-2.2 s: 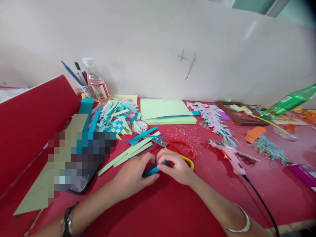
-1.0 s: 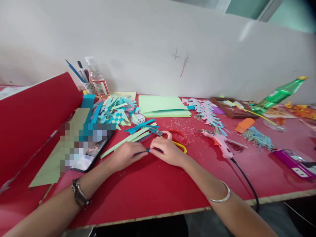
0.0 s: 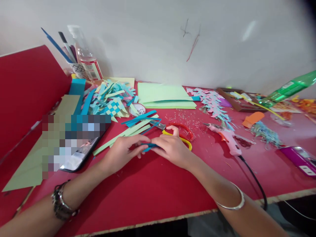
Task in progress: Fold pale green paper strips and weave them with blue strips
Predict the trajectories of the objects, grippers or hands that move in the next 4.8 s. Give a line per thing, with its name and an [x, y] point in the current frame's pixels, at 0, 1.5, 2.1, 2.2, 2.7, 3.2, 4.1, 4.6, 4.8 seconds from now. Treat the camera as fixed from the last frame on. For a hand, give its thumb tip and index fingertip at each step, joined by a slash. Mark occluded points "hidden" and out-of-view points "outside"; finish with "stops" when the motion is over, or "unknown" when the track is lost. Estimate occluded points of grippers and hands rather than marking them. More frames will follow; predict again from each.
folded blue paper strip: [150, 147] [152, 146] [152, 144] [151, 143] [151, 144] [152, 143] [152, 125] stops
left hand: [147, 148]/[149, 144] [149, 146]/[149, 151] [152, 149]/[150, 147] [150, 146]/[149, 147] [150, 148]/[148, 150] [147, 144]/[148, 150] [130, 124]/[133, 131] [128, 122]/[130, 131] [128, 122]/[129, 130]
right hand: [152, 147]/[152, 147] [152, 149]/[152, 148] [154, 146]/[153, 147] [154, 146]/[153, 147] [152, 148]/[155, 152] [155, 144]/[156, 148] [172, 124]/[173, 130] [177, 120]/[176, 130] [176, 121]/[176, 130]

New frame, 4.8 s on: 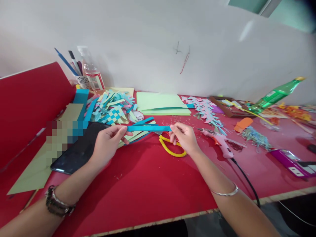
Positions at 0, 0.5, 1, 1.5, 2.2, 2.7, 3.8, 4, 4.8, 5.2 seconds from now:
folded blue paper strip: [149, 128] [151, 127] [133, 159] [127, 157] [139, 149] [136, 154] [132, 157] [129, 158] [130, 156] [133, 153]
folded pale green paper strip: hidden hidden hidden [145, 127] [154, 96] [156, 129] [147, 141] [148, 134] [150, 144] [147, 143]
left hand: [128, 128]/[129, 135] [127, 127]/[131, 131] [147, 148]/[148, 154] [134, 134]/[139, 141] [137, 135]/[134, 143] [138, 139]/[141, 133] [131, 134]/[133, 135] [132, 134]/[134, 135] [132, 130]/[129, 134] [132, 131]/[129, 129]
right hand: [171, 126]/[171, 135] [175, 123]/[177, 133] [148, 123]/[147, 131] [149, 126]/[147, 126] [168, 104]/[169, 108] [167, 126]/[164, 132] [160, 142]/[159, 145] [164, 136]/[162, 140] [161, 144]/[171, 152] [154, 152]/[163, 159]

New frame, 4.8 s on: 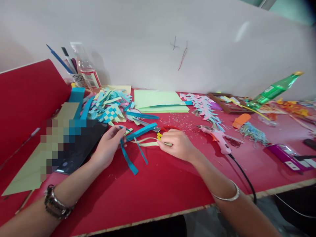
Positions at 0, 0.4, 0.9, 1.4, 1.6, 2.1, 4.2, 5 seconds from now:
folded blue paper strip: [127, 155] [130, 151] [134, 155] [136, 152] [136, 154] [132, 164] [127, 164] [134, 144]
folded pale green paper strip: [147, 142] [144, 140] [145, 139] [160, 152] [158, 156] [157, 147] [149, 158] [146, 145]
left hand: [129, 128]/[126, 132] [128, 129]/[126, 127] [135, 135]/[132, 128] [132, 135]/[135, 134] [134, 139]/[138, 136] [137, 140]/[133, 153] [139, 140]/[132, 152] [146, 149]/[144, 147]
right hand: [159, 142]/[168, 150] [152, 150]/[160, 156] [149, 149]/[153, 153] [152, 148]/[155, 150] [149, 153]/[157, 155] [148, 157]/[157, 154] [146, 162]/[151, 163] [149, 150]/[142, 146]

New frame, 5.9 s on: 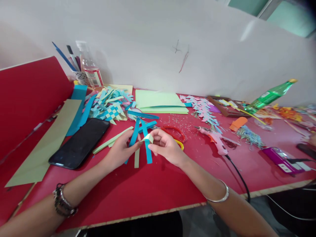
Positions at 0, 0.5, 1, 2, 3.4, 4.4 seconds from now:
folded blue paper strip: [135, 137] [135, 141] [136, 136] [147, 136] [140, 146] [141, 145]
left hand: [143, 141]/[140, 142] [145, 141]/[145, 140] [147, 146]/[146, 142] [147, 147]/[147, 150] [147, 148]/[150, 144] [147, 147]/[148, 149]
right hand: [148, 146]/[151, 140] [146, 150]/[147, 146] [147, 151]/[143, 147] [156, 139]/[155, 148] [149, 141]/[150, 144] [149, 140]/[151, 142]

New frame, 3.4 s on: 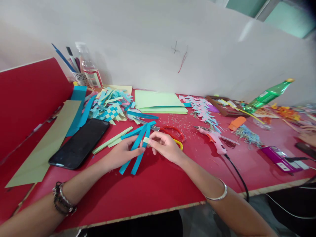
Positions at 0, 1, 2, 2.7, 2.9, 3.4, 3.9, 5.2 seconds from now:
folded blue paper strip: [139, 146] [141, 145] [135, 156] [132, 175] [130, 172] [126, 170] [143, 172] [161, 159]
folded pale green paper strip: [147, 141] [148, 138] [154, 134] [152, 145] [151, 143] [148, 138] [147, 146] [118, 149]
left hand: [146, 148]/[149, 144] [147, 147]/[147, 149] [146, 146]/[147, 145] [146, 147]/[146, 144] [146, 147]/[147, 144] [140, 140]/[136, 143] [148, 154]/[149, 151] [145, 145]/[144, 154]
right hand: [148, 141]/[150, 144] [149, 140]/[150, 141] [153, 137]/[153, 132] [148, 147]/[145, 141] [149, 145]/[146, 139] [155, 135]/[156, 135] [146, 147]/[147, 145] [148, 148]/[142, 138]

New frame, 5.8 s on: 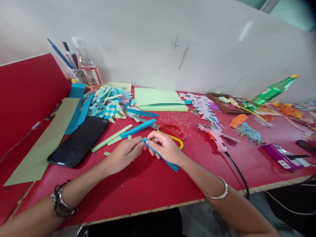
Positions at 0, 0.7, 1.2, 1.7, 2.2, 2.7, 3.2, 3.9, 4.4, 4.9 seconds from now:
folded blue paper strip: [160, 155] [153, 146] [153, 143] [148, 145] [146, 146] [148, 145] [147, 142] [151, 163] [154, 168] [152, 168]
folded pale green paper strip: [109, 153] [143, 131] [144, 124] [148, 127] [148, 123] [150, 131] [154, 128] [159, 129] [161, 128] [163, 129]
left hand: [144, 144]/[142, 153] [146, 147]/[147, 152] [143, 140]/[139, 152] [144, 146]/[139, 153] [143, 143]/[139, 152] [145, 145]/[145, 138] [143, 141]/[144, 132] [143, 139]/[139, 147] [147, 145]/[142, 149] [145, 141]/[139, 151]
right hand: [147, 142]/[149, 144] [152, 144]/[148, 145] [146, 149]/[148, 138] [146, 143]/[149, 152] [146, 146]/[146, 151] [145, 147]/[143, 153] [146, 144]/[143, 152] [145, 145]/[142, 153] [149, 135]/[148, 144] [152, 133]/[153, 143]

